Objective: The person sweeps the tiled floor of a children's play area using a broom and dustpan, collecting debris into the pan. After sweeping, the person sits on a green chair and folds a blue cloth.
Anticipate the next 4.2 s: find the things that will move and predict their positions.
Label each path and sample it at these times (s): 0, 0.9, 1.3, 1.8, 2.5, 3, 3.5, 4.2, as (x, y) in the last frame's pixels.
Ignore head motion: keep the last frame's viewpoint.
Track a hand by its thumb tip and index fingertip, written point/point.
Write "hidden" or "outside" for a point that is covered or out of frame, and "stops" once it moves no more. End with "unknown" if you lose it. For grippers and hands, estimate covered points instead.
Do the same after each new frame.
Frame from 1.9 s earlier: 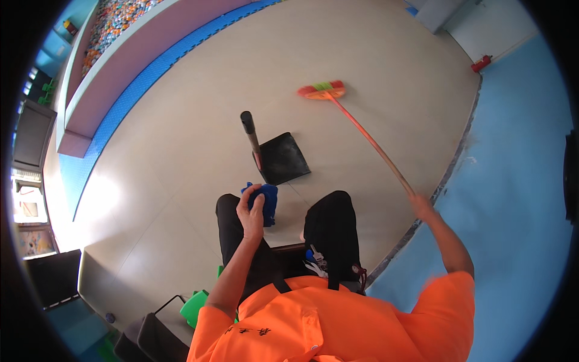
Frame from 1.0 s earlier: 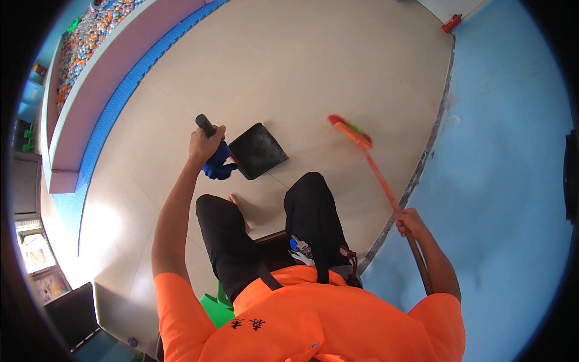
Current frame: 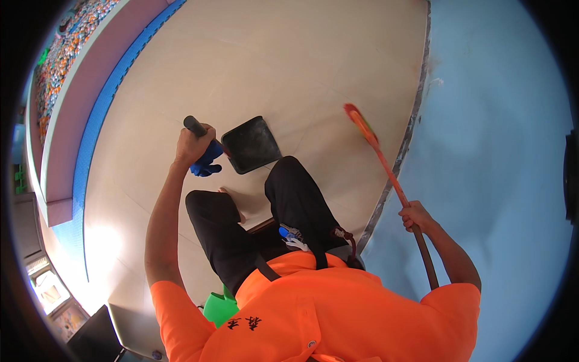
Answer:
orange broom with long handle: (394, 183) (325, 110) (307, 144) (265, 164) (139, 293) (127, 228) (134, 203) (149, 214)
black long-handled dustpan: (249, 146) (230, 149) (225, 151) (226, 153) (205, 158) (219, 155) stops
blue cloth: (207, 160) (193, 173) (190, 171) (194, 178) (209, 185) (151, 215) (179, 239) (182, 237)
left hand: (210, 130)/(211, 135) (182, 146)/(184, 149) (177, 146)/(179, 150) (184, 133)/(185, 145) (188, 155)/(179, 147) (142, 212)/(134, 208) (161, 236)/(156, 233) (169, 233)/(161, 227)
right hand: (400, 213)/(405, 213) (341, 139)/(341, 138) (357, 187)/(358, 179) (376, 179)/(366, 168) (292, 83)/(273, 94) (199, 99)/(209, 94) (170, 110)/(172, 101) (174, 136)/(168, 130)

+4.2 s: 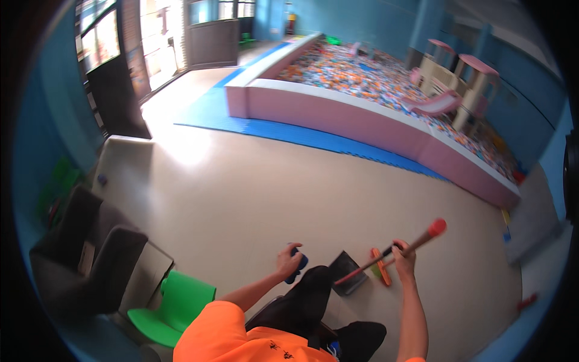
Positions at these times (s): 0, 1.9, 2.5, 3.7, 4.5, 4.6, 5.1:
orange broom with long handle: (394, 260) (375, 292) stops
blue cloth: (298, 265) (390, 302) (388, 307) (380, 296) (337, 291) (337, 293) (339, 299)
left hand: (299, 253)/(300, 245) (389, 293)/(395, 284) (378, 290)/(376, 276) (376, 302)/(373, 298) outside outside outside
right hand: (394, 249)/(394, 242) (405, 311)/(400, 304) (406, 302)/(393, 299) (387, 296)/(385, 288) (340, 303)/(344, 297) stops

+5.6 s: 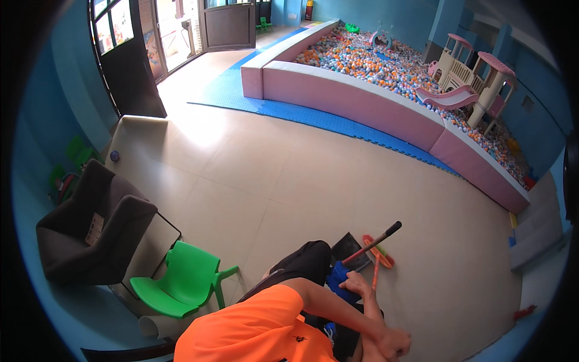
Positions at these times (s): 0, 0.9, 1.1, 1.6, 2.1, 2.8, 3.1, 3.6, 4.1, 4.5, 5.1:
blue cloth: (340, 280) (339, 283) (338, 281) (341, 283) (342, 282) (343, 285) (340, 283) (341, 281) (381, 277) (411, 292) (377, 295)
left hand: outside/(391, 359) outside outside/(388, 361) outside outside outside outside/(384, 361) outside (374, 318)/(383, 318) (363, 309)/(373, 292) (366, 300)/(364, 296)
right hand: (339, 285)/(346, 280) (340, 287)/(346, 283) (338, 286)/(345, 281) (342, 286)/(348, 283) (343, 285)/(350, 283) (343, 287)/(348, 285) (339, 284)/(344, 281) (341, 280)/(345, 279) (394, 274)/(391, 267) (410, 300)/(409, 291) (379, 292)/(374, 291)

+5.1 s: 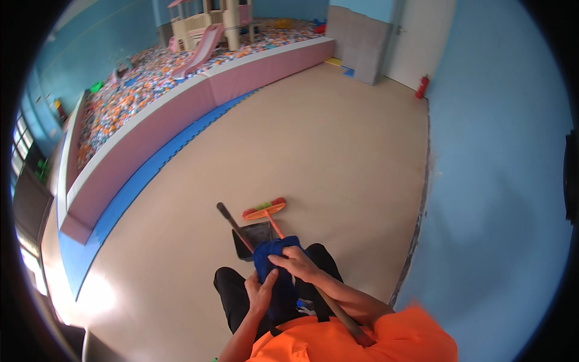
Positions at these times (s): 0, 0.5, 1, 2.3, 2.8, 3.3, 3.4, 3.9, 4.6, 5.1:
orange broom with long handle: (278, 230) (278, 230) (278, 230) (278, 230) (295, 251) (310, 206) (289, 194) (284, 184) (278, 181) (313, 167)
black long-handled dustpan: (251, 240) (251, 240) (251, 240) (251, 240) (251, 240) (258, 244) (255, 247) (248, 250) (239, 254) (254, 243)
blue cloth: (276, 258) (274, 252) (269, 268) (261, 282) (217, 248) (232, 220) (232, 226) (236, 229) (212, 244) (200, 265)
left hand: (275, 271)/(273, 268) (268, 264)/(273, 263) (255, 266)/(269, 263) (271, 282)/(271, 274) (228, 245)/(222, 240) (245, 218)/(239, 219) (244, 219)/(239, 219) (257, 225)/(251, 231) (229, 241)/(231, 249) (215, 260)/(210, 259)
right hand: (270, 258)/(269, 259) (280, 251)/(277, 252) (270, 258)/(266, 257) (277, 246)/(270, 246) (305, 269)/(296, 267) (290, 205)/(290, 208) (268, 200)/(270, 205) (245, 208)/(244, 206) (239, 222)/(240, 218) (281, 191)/(281, 190)

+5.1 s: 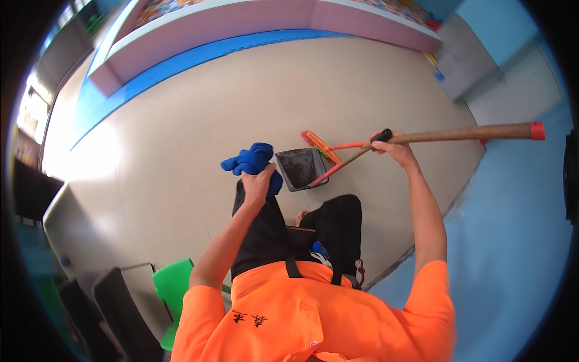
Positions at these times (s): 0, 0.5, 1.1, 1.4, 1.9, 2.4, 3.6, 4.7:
orange broom with long handle: (398, 139) (456, 198) (446, 232) (451, 228) (450, 226) (448, 248) (401, 234) hidden
black long-handled dustpan: (303, 169) (379, 203) (390, 224) (392, 226) (398, 230) (408, 247) (391, 258) hidden
blue cloth: (253, 163) (297, 181) (305, 185) (309, 189) (298, 192) (301, 194) (294, 184) (268, 173)
left hand: (273, 166)/(268, 162) (302, 177)/(297, 171) (310, 178)/(303, 169) (314, 181)/(307, 174) (301, 182)/(294, 174) (304, 185)/(298, 177) (307, 182)/(300, 179) (282, 165)/(292, 170)
right hand: (376, 143)/(375, 141) (440, 201)/(439, 195) (461, 236)/(455, 235) (457, 228)/(453, 224) (462, 227)/(461, 226) (469, 250)/(465, 250) (468, 256)/(472, 254) (284, 174)/(279, 176)

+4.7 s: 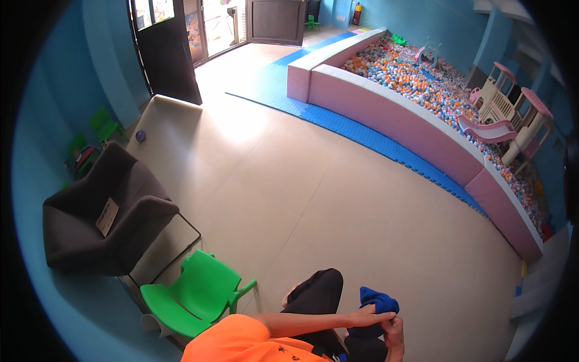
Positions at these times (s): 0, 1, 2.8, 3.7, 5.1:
blue cloth: (376, 308) (370, 280) (358, 313) (379, 306) (376, 312)
left hand: (393, 314)/(390, 318) (362, 277)/(362, 273) (374, 287)/(369, 289) (357, 289)/(356, 284) (352, 285)/(352, 285)
right hand: (386, 318)/(378, 314) (392, 278)/(389, 275) (375, 327)/(371, 318) (405, 314)/(409, 308) (408, 320)/(412, 315)

